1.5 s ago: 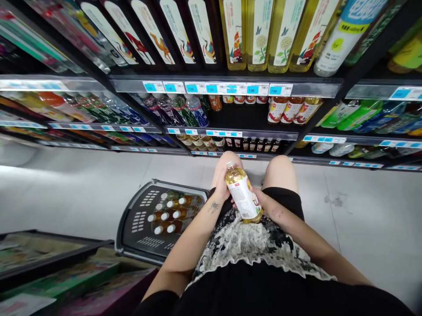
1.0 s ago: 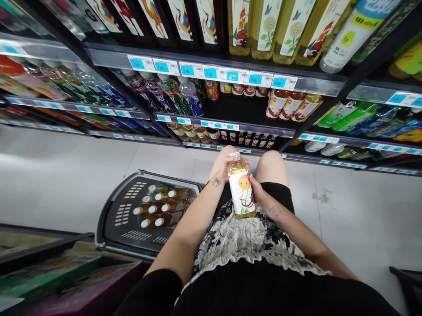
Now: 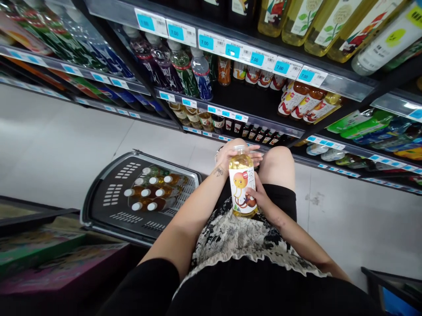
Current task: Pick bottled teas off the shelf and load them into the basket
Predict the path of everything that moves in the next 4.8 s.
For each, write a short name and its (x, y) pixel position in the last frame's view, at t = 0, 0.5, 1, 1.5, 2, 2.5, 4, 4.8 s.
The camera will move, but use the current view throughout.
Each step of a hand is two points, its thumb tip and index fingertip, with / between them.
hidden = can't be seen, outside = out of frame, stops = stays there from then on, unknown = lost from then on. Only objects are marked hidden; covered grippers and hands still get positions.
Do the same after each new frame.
left hand: (238, 152)/(256, 149) (246, 148)/(252, 153) (246, 151)/(253, 155) (247, 152)/(255, 156) (246, 152)/(255, 156) (247, 152)/(257, 154) (247, 150)/(261, 150) (244, 145)/(254, 147)
right hand: (246, 188)/(246, 173) (260, 176)/(256, 165) (257, 171)/(250, 166) (259, 172)/(250, 168) (258, 172)/(252, 166) (259, 171)/(253, 166) (254, 177)/(248, 172) (247, 172)/(243, 171)

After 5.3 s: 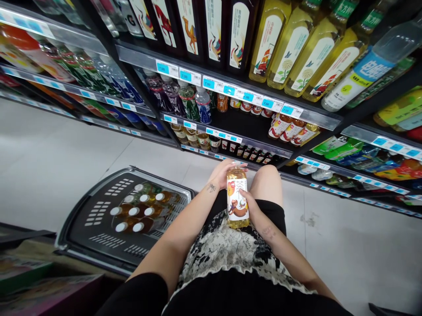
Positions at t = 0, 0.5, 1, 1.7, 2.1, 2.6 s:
tea bottle with peach and brown label: (237, 197) (237, 196) (248, 172) (257, 132) (255, 123) (257, 127)
left hand: (236, 165)/(245, 166) (236, 165)/(245, 167) (229, 164)/(236, 163) (245, 145)/(241, 140) (262, 125)/(251, 114) (265, 125)/(256, 116)
right hand: (238, 190)/(234, 190) (237, 191)/(234, 189) (243, 165)/(244, 164) (251, 131)/(261, 130) (256, 127)/(260, 123) (257, 133)/(263, 129)

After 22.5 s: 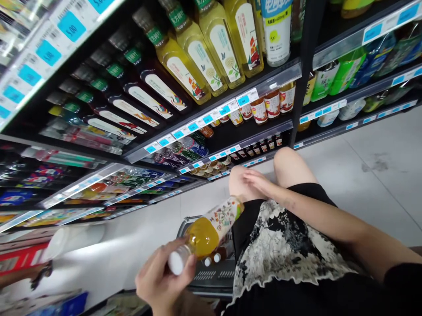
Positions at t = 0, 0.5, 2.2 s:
tea bottle with colorful patterned label: (210, 230) (262, 206) (255, 199)
left hand: (192, 246)/(187, 237) (237, 170)/(244, 173) (231, 181)/(246, 172)
right hand: (246, 175)/(242, 173) (283, 209)/(254, 213) unknown

